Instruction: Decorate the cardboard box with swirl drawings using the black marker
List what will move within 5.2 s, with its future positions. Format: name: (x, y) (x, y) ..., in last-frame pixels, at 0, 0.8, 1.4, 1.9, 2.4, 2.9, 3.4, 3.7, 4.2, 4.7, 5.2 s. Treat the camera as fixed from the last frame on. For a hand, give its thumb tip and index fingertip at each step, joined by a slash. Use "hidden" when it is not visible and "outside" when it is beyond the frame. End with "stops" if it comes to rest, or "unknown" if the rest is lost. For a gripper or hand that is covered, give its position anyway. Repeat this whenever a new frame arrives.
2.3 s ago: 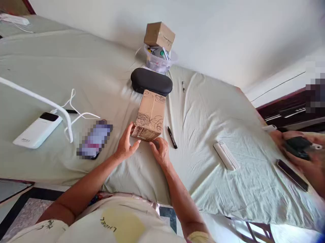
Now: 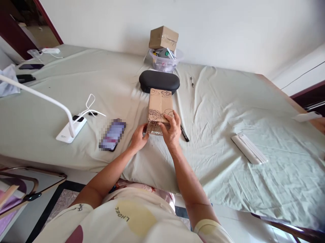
cardboard box with black swirls: (160, 111) (159, 110) (158, 108) (157, 109) (157, 107) (156, 109) (157, 111) (157, 112) (154, 111) (154, 110) (157, 112)
left hand: (147, 133)/(148, 125) (157, 120)/(152, 106) (151, 127)/(147, 114) (149, 125)/(146, 116) (149, 125)/(146, 117) (148, 126)/(145, 117) (149, 127)/(147, 119) (149, 128)/(146, 120) (150, 128)/(140, 114) (156, 130)/(138, 114) (149, 126)/(143, 119)
right hand: (158, 122)/(163, 115) (160, 123)/(168, 112) (154, 129)/(164, 119) (155, 129)/(162, 119) (157, 129)/(162, 119) (157, 132)/(160, 124) (160, 135)/(160, 126) (160, 136)/(159, 128) (160, 135)/(161, 132) (160, 136)/(160, 134) (162, 136)/(162, 136)

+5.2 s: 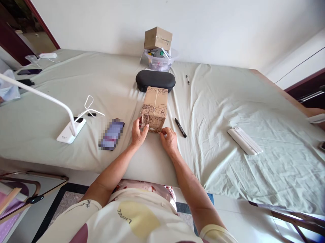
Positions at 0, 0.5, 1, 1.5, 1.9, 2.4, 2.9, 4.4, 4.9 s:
cardboard box with black swirls: (154, 109) (154, 110) (155, 110) (154, 110) (150, 106) (153, 112) (153, 112) (157, 115) (161, 118)
left hand: (147, 124)/(142, 117) (142, 124)/(141, 123) (151, 129)/(140, 118) (158, 131)/(135, 114) (149, 128)/(138, 113) (151, 131)/(153, 119) (154, 130)/(152, 119) (157, 135)/(157, 129) (147, 132)/(153, 132)
right hand: (161, 133)/(161, 133) (159, 134)/(161, 136) (158, 136)/(160, 138) (154, 136)/(155, 137) (168, 129)/(169, 121) (155, 132)/(168, 119) (160, 131)/(163, 125) (158, 134)/(155, 130) (176, 125)/(174, 121)

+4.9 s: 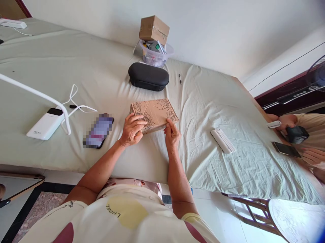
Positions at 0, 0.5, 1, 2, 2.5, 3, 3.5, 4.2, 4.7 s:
cardboard box with black swirls: (153, 115) (152, 113) (150, 110) (153, 116) (154, 115) (153, 113) (151, 111) (150, 105) (157, 106)
left hand: (139, 130)/(145, 129) (131, 123)/(134, 119) (130, 125)/(130, 121) (134, 121)/(127, 111) (146, 128)/(152, 120) (137, 122)/(138, 114) (135, 120)/(129, 113) (141, 123)/(138, 110) (159, 118)/(165, 109)
right hand: (167, 124)/(165, 119) (173, 123)/(173, 118) (162, 127)/(162, 126) (172, 126)/(178, 120) (150, 130)/(149, 120) (164, 126)/(166, 118) (166, 126)/(166, 118) (165, 127)/(171, 118) (158, 129)/(161, 128)

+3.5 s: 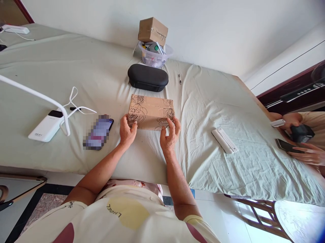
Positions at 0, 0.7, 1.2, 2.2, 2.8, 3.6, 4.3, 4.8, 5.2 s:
cardboard box with black swirls: (151, 112) (149, 106) (156, 107) (157, 108) (140, 106) (146, 107) stops
left hand: (135, 120)/(129, 114) (140, 123)/(137, 111) (158, 119)/(164, 110) (157, 120)/(163, 113) (139, 118)/(137, 106) (131, 118)/(123, 109) (128, 114)/(127, 108) (135, 120)/(128, 115) (132, 122)/(128, 118)
right hand: (165, 127)/(166, 119) (164, 127)/(171, 118) (158, 130)/(161, 129) (169, 120)/(176, 107) (154, 126)/(160, 116) (155, 128)/(158, 121) (163, 125)/(166, 120) (158, 128)/(162, 122) (159, 128)/(163, 120)

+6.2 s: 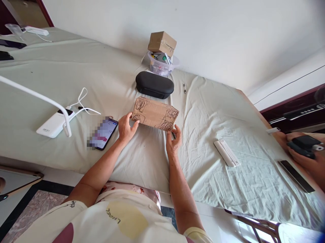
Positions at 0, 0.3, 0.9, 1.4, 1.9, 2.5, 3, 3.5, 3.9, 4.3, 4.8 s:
left hand: (136, 120)/(132, 113) (134, 121)/(131, 113) (144, 125)/(144, 118) (153, 131)/(159, 125) (138, 121)/(134, 109) (136, 123)/(133, 117) (135, 119)/(133, 115) (134, 119)/(134, 116) (143, 125)/(146, 120) (153, 135)/(160, 128) (144, 127)/(149, 123)
right hand: (169, 131)/(174, 125) (173, 134)/(177, 127) (166, 131)/(172, 123) (160, 130)/(160, 121) (160, 133)/(171, 122) (159, 133)/(172, 122) (168, 131)/(174, 124) (169, 132)/(170, 127) (166, 131)/(168, 127) stops

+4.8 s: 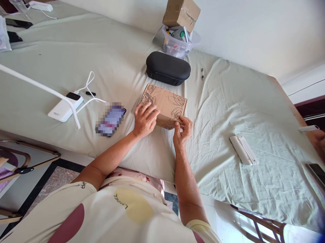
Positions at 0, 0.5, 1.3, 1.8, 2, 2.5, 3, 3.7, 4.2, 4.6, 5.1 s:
cardboard box with black swirls: (163, 107) (163, 106) (160, 105) (159, 103) (163, 105) (165, 102) (166, 102) (170, 105) (176, 101) (173, 96) (172, 94)
left hand: (153, 116)/(159, 112) (153, 117)/(158, 113) (158, 120)/(160, 113) (161, 126)/(162, 115) (157, 124)/(162, 119) (148, 115)/(149, 103) (150, 119)/(148, 114) (162, 120)/(151, 112) (154, 122)/(152, 110) (153, 116)/(151, 106) (149, 116)/(149, 112)
right hand: (177, 122)/(179, 117) (175, 123)/(178, 115) (176, 124)/(178, 117) (165, 128)/(163, 121) (174, 124)/(173, 117) (173, 123)/(173, 121) (171, 124)/(173, 125) (166, 123)/(182, 117) (185, 131)/(199, 121) (177, 125)/(188, 113) (168, 123)/(174, 116)

